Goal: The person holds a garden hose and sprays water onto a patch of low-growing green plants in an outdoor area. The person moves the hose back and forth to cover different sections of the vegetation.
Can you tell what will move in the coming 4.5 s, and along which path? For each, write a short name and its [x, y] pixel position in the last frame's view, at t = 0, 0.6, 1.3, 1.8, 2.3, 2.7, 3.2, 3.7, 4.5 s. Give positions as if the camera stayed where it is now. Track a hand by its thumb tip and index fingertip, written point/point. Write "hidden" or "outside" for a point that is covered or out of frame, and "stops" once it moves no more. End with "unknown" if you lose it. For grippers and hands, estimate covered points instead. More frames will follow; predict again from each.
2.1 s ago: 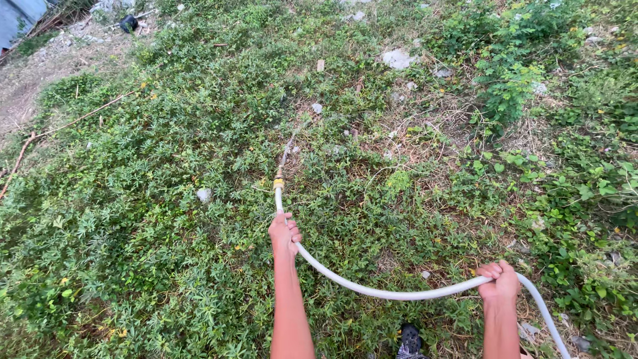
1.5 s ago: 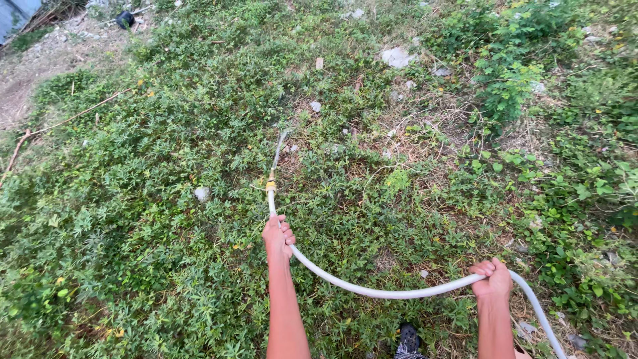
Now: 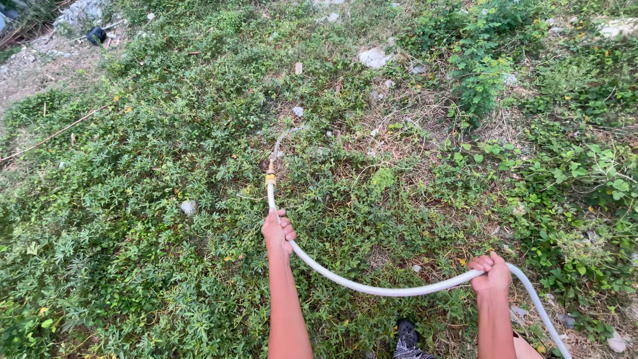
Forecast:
left hand: [271, 211]/[282, 214] [277, 212]/[289, 217] [276, 204]/[287, 207] [283, 197]/[295, 201] [281, 198]/[293, 201] [282, 198]/[293, 201] [276, 200]/[288, 203] [280, 196]/[292, 201] [279, 194]/[290, 198]

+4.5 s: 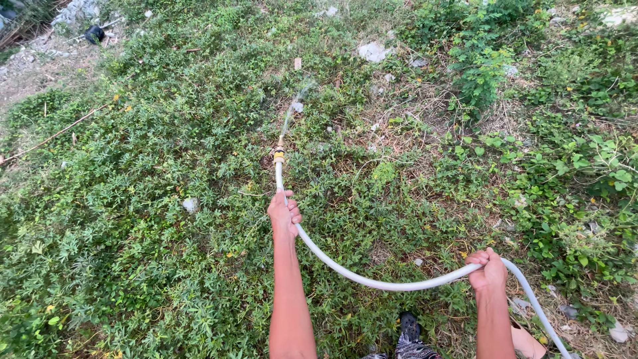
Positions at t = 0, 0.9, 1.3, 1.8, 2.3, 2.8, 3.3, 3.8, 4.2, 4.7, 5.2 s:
white garden hose with yellow nozzle: [384, 286] [382, 283] [379, 285] [367, 275] [377, 276] [375, 278] [364, 278] [351, 296] [361, 325] outside outside
left hand: [278, 191]/[289, 195] [283, 180]/[294, 184] [277, 192]/[286, 194] [250, 206]/[258, 206] [272, 190]/[279, 190] [273, 185]/[280, 186] [250, 203]/[256, 203] [226, 231]/[235, 229] [246, 236]/[253, 236] [256, 260]/[267, 263] [232, 352]/[244, 350]
right hand: [490, 244]/[488, 250] [490, 245]/[489, 253] [485, 244]/[484, 251] [477, 244]/[476, 249] [489, 243]/[487, 252] [490, 247]/[488, 255] [477, 246]/[476, 253] [462, 259]/[461, 266] [473, 280]/[473, 291] [489, 333]/[491, 346] outside

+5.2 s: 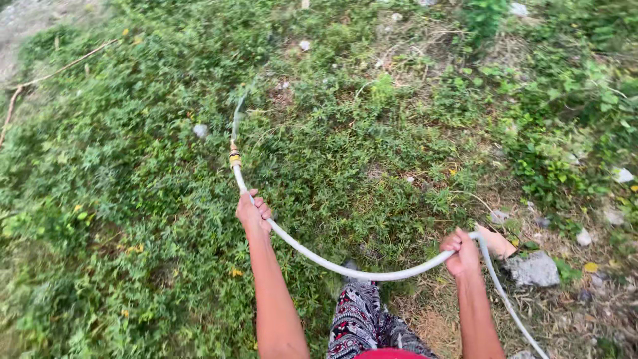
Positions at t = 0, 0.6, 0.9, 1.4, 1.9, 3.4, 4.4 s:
white garden hose with yellow nozzle: [354, 274] [351, 290] [332, 288] [279, 300] [271, 299] [259, 317] [270, 358]
left hand: [243, 192]/[253, 193] [242, 189]/[253, 190] [222, 182]/[231, 182] [148, 214]/[157, 212] [159, 191]/[172, 193] [124, 233]/[137, 233] [192, 233]/[199, 236]
right hand: [457, 224]/[461, 234] [444, 237]/[447, 248] [430, 243]/[432, 252] [382, 243]/[384, 251] [365, 219]/[367, 225] [330, 212]/[333, 221] [371, 275]/[373, 286]

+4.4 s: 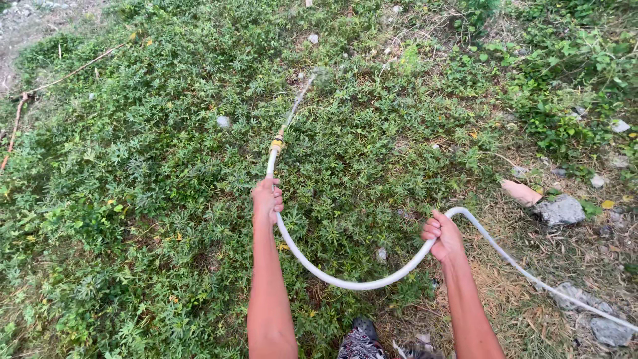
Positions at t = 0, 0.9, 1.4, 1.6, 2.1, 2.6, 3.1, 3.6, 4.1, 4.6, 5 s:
white garden hose with yellow nozzle: [351, 286] [398, 324] [417, 344] [415, 343] [392, 351] outside [374, 356] [376, 341] [384, 350] outside outside
left hand: [271, 179]/[277, 182] [351, 184]/[357, 192] [376, 197]/[380, 206] [368, 201]/[373, 207] [321, 221]/[328, 227] [318, 232]/[323, 237] [317, 218]/[322, 221] [324, 203]/[329, 210] [338, 219]/[342, 225] [349, 224]/[353, 233] [353, 219]/[356, 230]
right hand: [435, 210]/[438, 219] [488, 254]/[489, 261] [500, 267]/[499, 274] [501, 267]/[501, 272] [480, 265]/[482, 272] [462, 273]/[463, 281] [472, 284]/[473, 292] [475, 262]/[476, 268] [482, 266]/[480, 269] [487, 275]/[482, 278] [490, 278]/[488, 280]

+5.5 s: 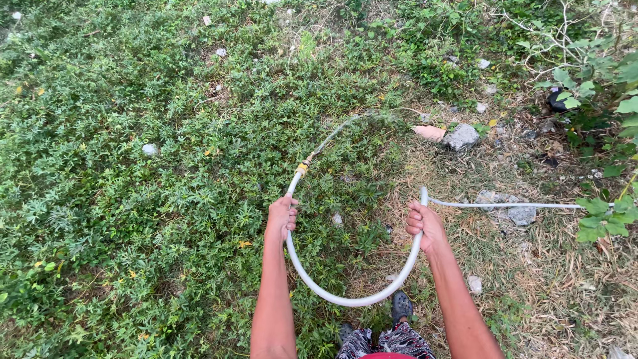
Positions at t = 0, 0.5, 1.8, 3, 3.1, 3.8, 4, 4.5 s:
white garden hose with yellow nozzle: [354, 302] [349, 309] [342, 306] [337, 307] [337, 308] [335, 311] [335, 311] [348, 340]
left hand: [289, 198]/[296, 203] [286, 207]/[292, 215] [266, 208]/[273, 216] [241, 210]/[251, 213] [243, 213]/[254, 217] [241, 217]/[251, 223] [232, 223]/[242, 226] [240, 256]/[249, 261]
right hand: [416, 203]/[413, 207] [410, 206]/[409, 211] [403, 206]/[403, 210] [402, 210]/[402, 213] [400, 211]/[400, 213] [395, 213]/[396, 216] [395, 212]/[396, 217] [396, 227]/[396, 232]

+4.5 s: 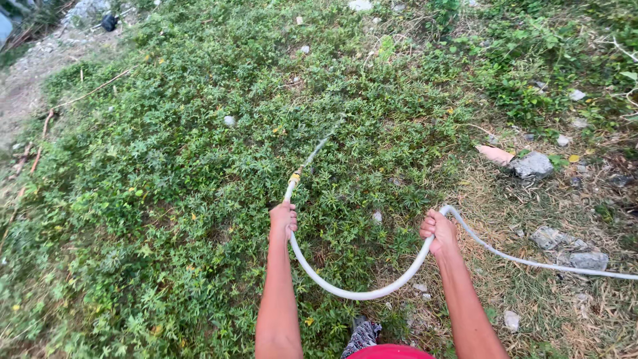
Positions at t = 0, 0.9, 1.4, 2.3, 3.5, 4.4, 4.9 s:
white garden hose with yellow nozzle: [361, 296] [351, 328] [334, 339] [307, 333] [295, 338] [302, 319] [293, 299]
left hand: [286, 200]/[293, 206] [255, 227]/[263, 229] [247, 244]/[254, 249] [213, 247]/[222, 251] [199, 257]/[206, 256] [199, 241]/[208, 241] [180, 214]/[188, 216]
right hand: [432, 209]/[431, 214] [418, 241]/[421, 246] [397, 246]/[399, 250] [381, 244]/[384, 250] [351, 239]/[351, 246] [361, 237]/[364, 243] [348, 275]/[359, 288]

